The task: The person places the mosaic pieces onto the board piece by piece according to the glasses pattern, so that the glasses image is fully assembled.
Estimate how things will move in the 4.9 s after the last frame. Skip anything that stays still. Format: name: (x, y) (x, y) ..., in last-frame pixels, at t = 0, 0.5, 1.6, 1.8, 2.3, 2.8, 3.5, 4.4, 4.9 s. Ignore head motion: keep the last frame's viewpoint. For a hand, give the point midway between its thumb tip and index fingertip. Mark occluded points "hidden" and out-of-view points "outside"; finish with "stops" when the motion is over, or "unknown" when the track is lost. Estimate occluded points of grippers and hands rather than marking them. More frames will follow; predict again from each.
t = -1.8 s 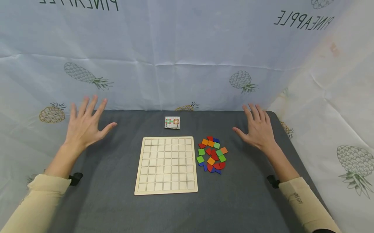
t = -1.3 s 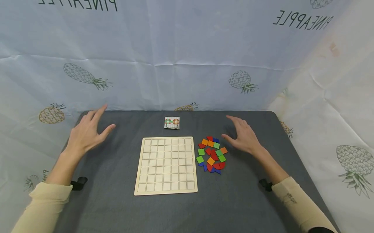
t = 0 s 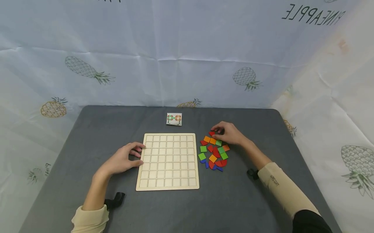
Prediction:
red quarter-circle tile: (212, 133) (212, 133) (202, 136) (199, 138) (194, 143) (190, 142) stops
right hand: (213, 135) (214, 135) (203, 138) (200, 141) (193, 144) (189, 142) (190, 145) (207, 155) (214, 159)

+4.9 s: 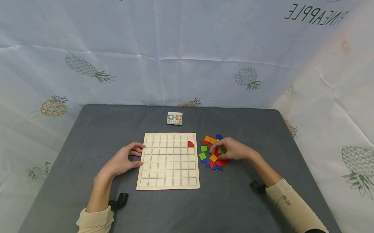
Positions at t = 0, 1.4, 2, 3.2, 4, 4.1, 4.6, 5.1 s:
orange square tile: (213, 158) (201, 149) (186, 143) stops
right hand: (214, 159) (202, 152) (185, 145) (195, 141) (204, 143) stops

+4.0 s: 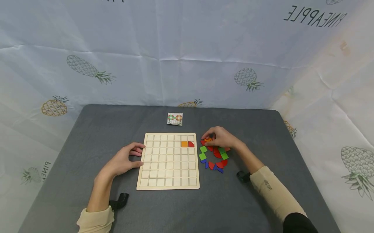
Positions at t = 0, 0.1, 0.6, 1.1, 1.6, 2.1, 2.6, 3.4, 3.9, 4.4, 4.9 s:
red quarter-circle tile: (203, 142) (203, 142) (202, 140) (202, 140) (197, 140) (186, 142) (177, 145) stops
right hand: (204, 144) (204, 143) (201, 143) (201, 143) (196, 143) (185, 144) (175, 146) (180, 144) (195, 143) (211, 142) (213, 143)

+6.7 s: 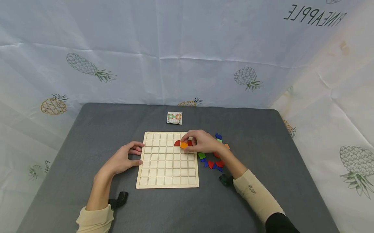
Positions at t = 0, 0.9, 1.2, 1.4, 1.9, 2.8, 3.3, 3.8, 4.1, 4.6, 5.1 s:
orange square tile: (184, 146) (177, 149) stops
red quarter-circle tile: hidden hidden hidden hidden hidden (210, 145) (211, 145) (204, 145) (195, 147) (181, 154) (177, 156)
right hand: (182, 148) (175, 151) (177, 151) (180, 149) (198, 143) (209, 148) (209, 148) (203, 148) (193, 150) (178, 157) (176, 158)

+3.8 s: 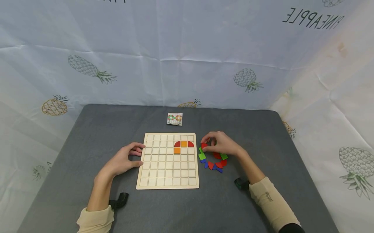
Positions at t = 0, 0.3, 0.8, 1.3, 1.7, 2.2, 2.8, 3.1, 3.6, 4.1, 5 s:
red quarter-circle tile: (204, 146) (196, 148) (181, 155) (177, 157) stops
orange square tile: (207, 138) (207, 138) (207, 138) (207, 138) (207, 138) (207, 138) (207, 138) (207, 138) (207, 138) (207, 138) (197, 141)
right hand: (203, 149) (193, 151) (178, 158) (176, 159) (177, 160) (175, 161) (184, 154) (195, 147) (207, 140) (207, 140) (197, 144)

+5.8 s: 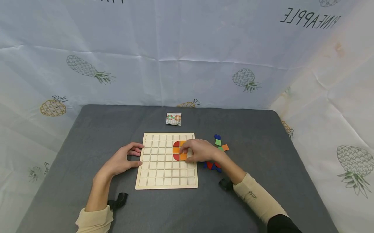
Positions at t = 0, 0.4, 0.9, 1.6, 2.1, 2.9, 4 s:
right hand: (182, 159) (182, 160) (189, 157) (211, 149) (215, 151) (216, 151) (210, 150)

